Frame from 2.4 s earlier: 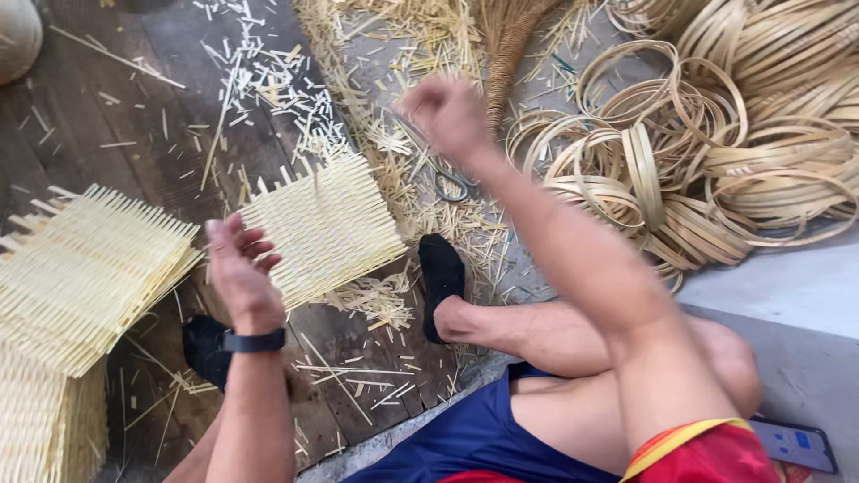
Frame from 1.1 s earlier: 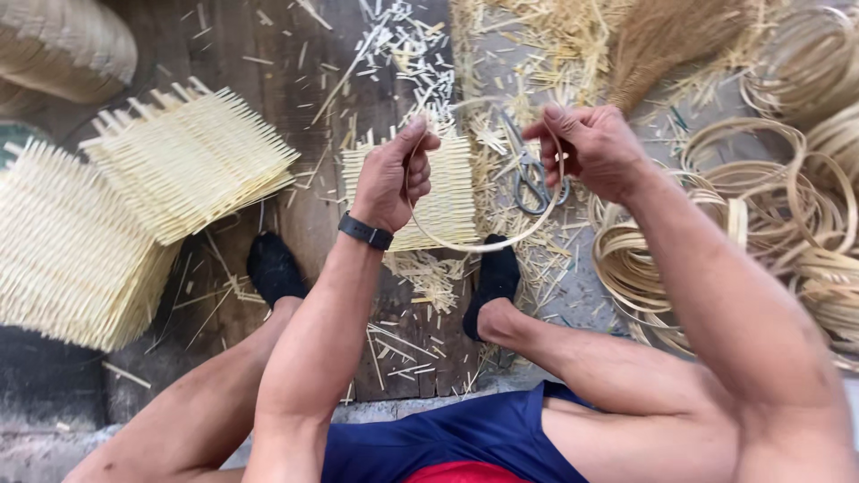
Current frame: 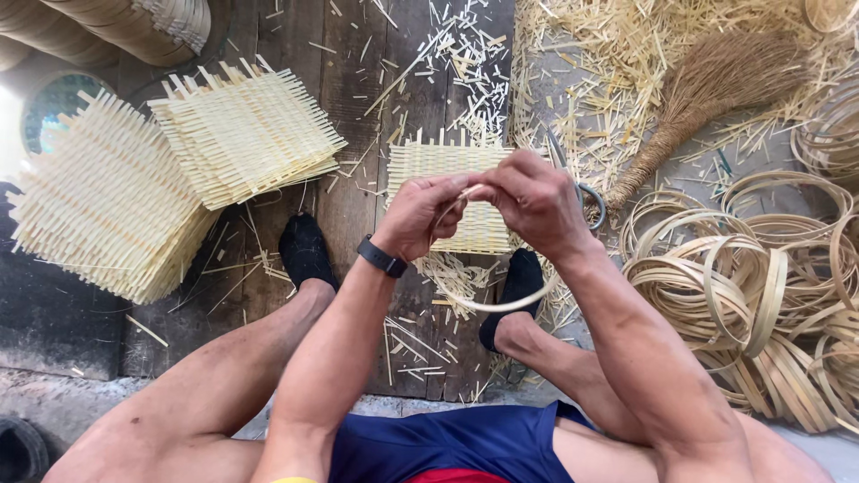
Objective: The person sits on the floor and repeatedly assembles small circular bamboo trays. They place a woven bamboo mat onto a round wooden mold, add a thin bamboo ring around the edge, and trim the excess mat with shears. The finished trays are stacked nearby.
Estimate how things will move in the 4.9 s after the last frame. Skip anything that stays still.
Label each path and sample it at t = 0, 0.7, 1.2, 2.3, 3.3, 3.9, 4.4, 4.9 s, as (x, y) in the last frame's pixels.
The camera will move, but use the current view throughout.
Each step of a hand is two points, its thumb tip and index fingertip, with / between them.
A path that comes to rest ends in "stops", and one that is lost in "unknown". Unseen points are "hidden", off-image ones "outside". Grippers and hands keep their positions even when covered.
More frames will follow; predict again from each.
thin bamboo ring: (491, 250) (478, 205) (467, 206) (442, 191) (440, 193) (440, 197) (449, 192) (448, 195)
left hand: (459, 174)/(479, 179) (423, 136)/(452, 159) (422, 145)/(415, 171) (396, 183)/(391, 169) (394, 187)/(388, 179) (394, 193)/(386, 186) (450, 145)/(448, 137) (444, 145)/(444, 144)
right hand: (474, 194)/(477, 175) (527, 144)/(518, 150) (535, 150)/(543, 191) (489, 187)/(494, 181) (488, 193)/(493, 188) (487, 199)/(495, 192) (440, 236)/(441, 251) (440, 244)/(446, 251)

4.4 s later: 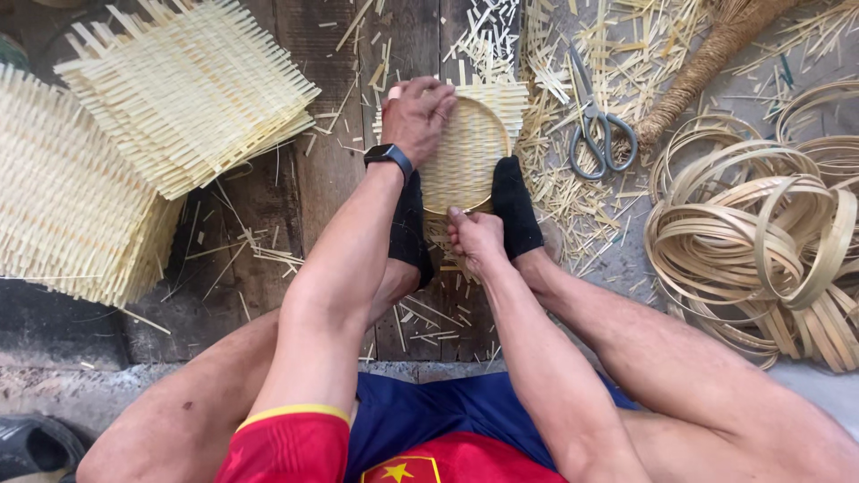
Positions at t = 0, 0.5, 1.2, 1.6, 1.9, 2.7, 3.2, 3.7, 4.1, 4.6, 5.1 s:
thin bamboo ring: (456, 154) (456, 156) (440, 161) (445, 161) (452, 131) (436, 161) (448, 172) stops
woven bamboo mat: (458, 152) (459, 152) (442, 156) (449, 159) (463, 133) (447, 152) (457, 166) (458, 166) (457, 164) (459, 167) (452, 169)
round wooden mold: hidden hidden hidden hidden (454, 145) (437, 160) (449, 172) stops
grey-handled metal shears: (595, 117) (595, 117) (595, 117) (595, 117) (595, 117) (563, 160) (517, 164) (527, 164) (525, 156) stops
left hand: (455, 97)/(452, 86) (448, 96)/(448, 93) (440, 98)/(439, 102) (437, 100)/(431, 98) (452, 119)/(443, 92) (467, 188)/(435, 125) (478, 200)/(444, 136) (463, 214)/(466, 145) (461, 219)/(465, 145) (460, 213)/(466, 146) (471, 205)/(440, 143)
right hand: (449, 204)/(451, 222) (450, 212)/(457, 217) (466, 90)/(472, 116) (535, 80)/(530, 100) (706, 86)/(732, 92) (546, 187)/(557, 195) (524, 188)/(548, 169) (533, 174)/(556, 173) (535, 172)/(556, 170) (541, 172)/(559, 162) (535, 180)/(564, 159)

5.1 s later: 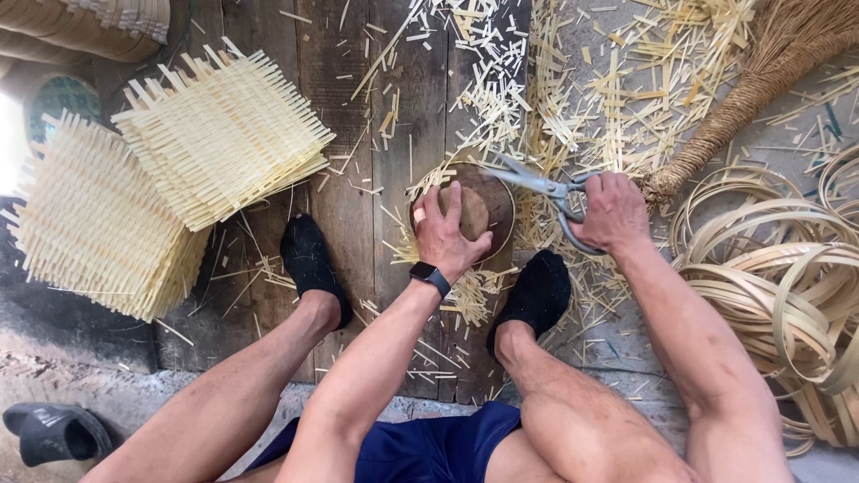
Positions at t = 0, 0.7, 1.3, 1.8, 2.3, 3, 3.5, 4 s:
thin bamboo ring: (463, 213) (470, 219) (461, 217) (463, 216) (468, 219) (466, 218) (479, 224) (481, 224)
round wooden mold: (464, 213) (471, 219) (462, 217) (462, 216) (469, 220) (466, 220) (476, 228) (477, 227)
grey-handled metal shears: (554, 190) (539, 194) (543, 195) (532, 192) (544, 194) (554, 181) (610, 160) (610, 160)
left hand: (487, 239)/(456, 180) (485, 247)/(469, 181) (491, 243)/(451, 179) (494, 243)/(464, 181) (479, 258)/(492, 196) (455, 263)/(498, 216) (490, 177)/(484, 173) (444, 161)/(445, 168)
right hand: (561, 213)/(595, 194) (563, 208)/(583, 197) (564, 209)/(586, 199) (559, 206)/(575, 194) (566, 213)/(590, 195) (565, 206)/(589, 203) (518, 216)/(522, 212) (522, 228)/(531, 220)

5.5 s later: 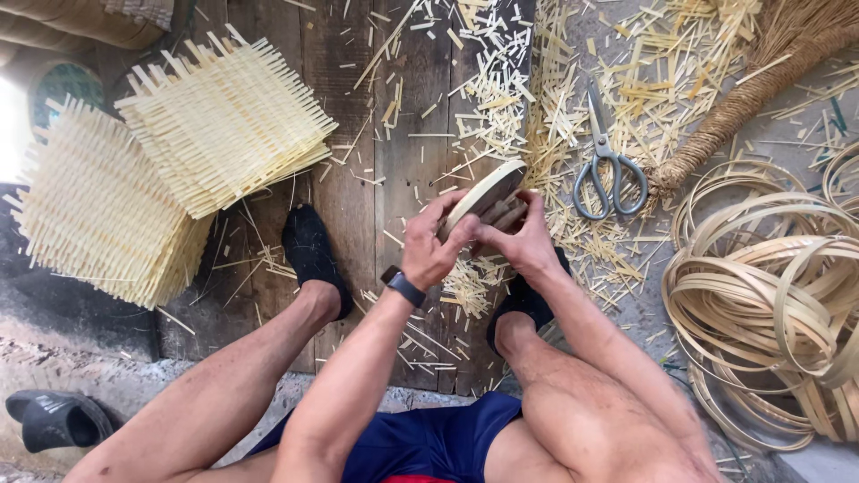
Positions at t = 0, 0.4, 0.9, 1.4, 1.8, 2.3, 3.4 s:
thin bamboo ring: (482, 200) (464, 199) (426, 214) outside hidden hidden hidden
woven bamboo mat: (479, 199) (464, 199) (426, 214) outside hidden hidden hidden
round wooden mold: (493, 208) (487, 216) (550, 221) (526, 226) (454, 193) (455, 193) hidden
woven bamboo mat: (227, 125) (227, 125) (227, 125) (227, 125) (227, 125) (212, 82) (466, 179)
left hand: (470, 220)/(465, 191) (437, 178)/(450, 180) (384, 213)/(382, 221) (461, 160)/(461, 170) (407, 181)/(396, 160) (235, 123)/(238, 122) (423, 178)/(401, 158)
right hand: (474, 231)/(515, 195) (489, 235)/(506, 201) (577, 239)/(560, 212) (557, 235)/(531, 215) (499, 208)/(496, 202) (504, 214)/(497, 217) (633, 196)/(669, 188)

